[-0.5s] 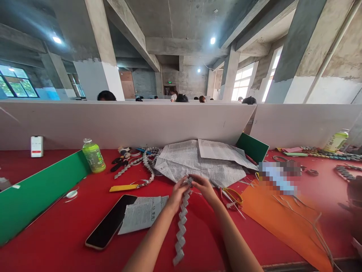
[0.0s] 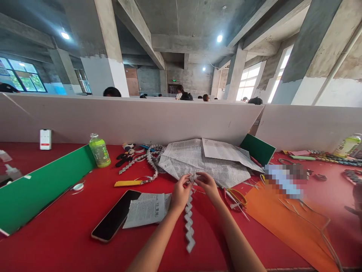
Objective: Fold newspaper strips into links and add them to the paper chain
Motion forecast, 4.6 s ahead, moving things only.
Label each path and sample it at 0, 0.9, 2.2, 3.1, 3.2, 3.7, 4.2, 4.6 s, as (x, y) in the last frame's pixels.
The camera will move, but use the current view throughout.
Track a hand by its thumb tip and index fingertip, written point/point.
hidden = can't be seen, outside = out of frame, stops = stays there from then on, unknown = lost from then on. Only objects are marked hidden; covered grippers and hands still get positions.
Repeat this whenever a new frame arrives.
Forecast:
zigzag newspaper chain: (188, 215) (206, 217) (180, 214) (180, 215) (181, 215) (179, 215) (185, 217) (186, 218)
left hand: (193, 182)/(192, 175) (196, 182)/(195, 183) (189, 181)/(190, 177) (189, 182)/(191, 177) (189, 182)/(191, 177) (190, 181)/(192, 178) (188, 182)/(190, 182) (187, 183)/(188, 186)
right hand: (195, 180)/(196, 174) (197, 180)/(199, 177) (191, 183)/(190, 176) (192, 183)/(189, 177) (192, 183)/(189, 177) (192, 183)/(190, 179) (190, 187)/(187, 182) (190, 188)/(187, 183)

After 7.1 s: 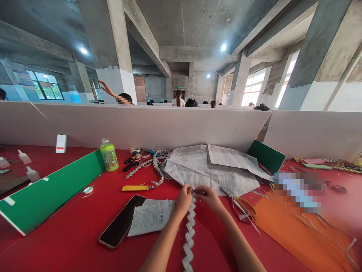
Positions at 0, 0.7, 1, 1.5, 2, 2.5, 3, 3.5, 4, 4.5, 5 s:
zigzag newspaper chain: (190, 227) (192, 225) (188, 225) (188, 226) (188, 227) (185, 225) (187, 217) (192, 216) stops
small newspaper piece: (150, 217) (150, 217) (150, 217) (150, 217) (150, 217) (150, 217) (150, 217) (150, 217) (156, 218) (153, 219) (211, 256)
left hand: (190, 188)/(193, 190) (194, 187)/(194, 188) (196, 189)/(193, 187) (198, 191)/(198, 184) (198, 192)/(197, 184) (197, 194)/(197, 185) (193, 188)/(191, 179) (187, 182)/(187, 177) (154, 221)/(158, 208) (143, 224)/(153, 215) outside/(211, 256)
right hand: (194, 194)/(193, 192) (196, 192)/(196, 189) (197, 190)/(197, 187) (199, 188)/(200, 191) (199, 188)/(201, 192) (199, 191)/(196, 185) (197, 190)/(197, 188) (207, 186)/(211, 178) (214, 189)/(211, 183) (211, 200)/(207, 192) outside/(217, 268)

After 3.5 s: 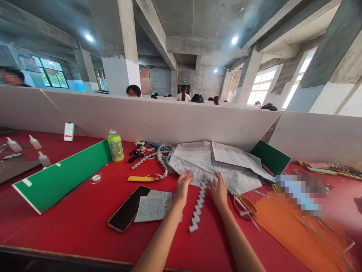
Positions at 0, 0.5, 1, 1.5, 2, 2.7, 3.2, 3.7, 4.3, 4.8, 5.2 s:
small newspaper piece: (155, 206) (161, 208) (159, 208) (212, 245) (222, 245) (215, 242) (216, 242) (217, 242) (216, 243) (215, 243) (215, 239)
left hand: (191, 177)/(191, 172) (159, 210)/(163, 199) (149, 212)/(158, 205) (208, 264)/(212, 246) (201, 257)/(210, 232) (200, 231)/(199, 232) (201, 229)/(199, 225) (201, 227)/(199, 225) (201, 227)/(199, 224) (204, 227)/(211, 231) (205, 231)/(209, 230)
right hand: (210, 181)/(214, 174) (216, 185)/(214, 179) (213, 195)/(210, 188) (224, 262)/(217, 257) (236, 266)/(231, 260) (231, 238)/(231, 240) (230, 245)/(230, 246) (230, 244)/(232, 249) (229, 245)/(231, 245) (232, 246)/(222, 245) (225, 236)/(223, 241)

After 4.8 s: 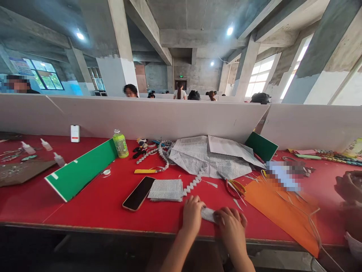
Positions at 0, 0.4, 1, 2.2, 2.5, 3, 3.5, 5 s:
small newspaper piece: (208, 215) (209, 212) (211, 215) (211, 215) (211, 214) (207, 220) (207, 225) (207, 222)
left hand: (200, 205)/(207, 207) (201, 207)/(205, 207) (203, 217)/(207, 209) (195, 219)/(207, 211) (205, 232)/(207, 211) (196, 237)/(205, 221) (196, 233)/(201, 227) (195, 216)/(198, 218)
right hand: (222, 216)/(215, 217) (217, 210)/(215, 214) (212, 219)/(216, 212) (228, 230)/(216, 218) (222, 237)/(217, 218) (223, 244)/(214, 226) (221, 238)/(216, 232) (219, 221)/(218, 221)

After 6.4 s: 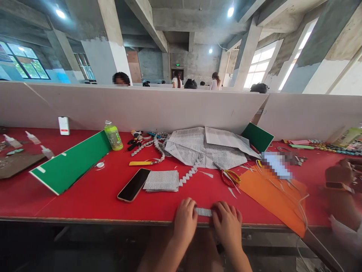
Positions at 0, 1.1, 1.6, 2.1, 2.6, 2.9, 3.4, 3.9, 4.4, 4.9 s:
zigzag newspaper chain: (190, 173) (190, 173) (190, 173) (197, 164) stops
small newspaper piece: (204, 212) (194, 207) (196, 198) (196, 185) (195, 187) (195, 189) (191, 190) (191, 190) stops
left hand: (191, 209)/(198, 209) (180, 205)/(188, 202) (194, 200)/(193, 195) (198, 170)/(202, 173) (199, 175)/(199, 171) (200, 175)/(201, 172) (197, 175)/(199, 175) (198, 175)/(200, 175) (198, 174)/(198, 173) (196, 173)/(195, 173)
right hand: (215, 211)/(212, 207) (216, 214)/(210, 204) (205, 196)/(205, 196) (204, 171)/(205, 171) (202, 174)/(200, 169) (201, 173)/(201, 173) (198, 174)/(199, 173) (199, 174)/(201, 171) (199, 172)/(200, 176) (198, 173)/(199, 175)

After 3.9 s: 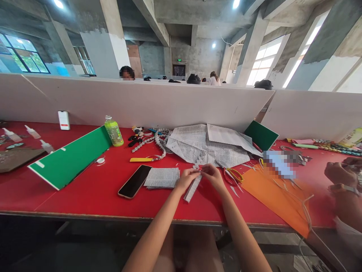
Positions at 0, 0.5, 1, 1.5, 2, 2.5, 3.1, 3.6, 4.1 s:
small newspaper piece: (193, 187) (193, 185) (195, 185) (193, 184) (194, 184) (196, 183) (199, 183) stops
left hand: (200, 173)/(202, 173) (200, 172)/(200, 171) (198, 171)/(197, 170) (197, 170)/(197, 168) (196, 169)/(197, 167) (196, 169)/(196, 167) (196, 168)/(195, 168) (195, 167)/(193, 167) (198, 169)/(197, 170)
right hand: (201, 172)/(203, 169) (201, 170)/(202, 174) (201, 171)/(201, 172) (199, 172)/(200, 177) (198, 172)/(199, 177) (197, 174)/(199, 179) (198, 172)/(199, 177) (199, 172)/(198, 175) (198, 174)/(199, 178)

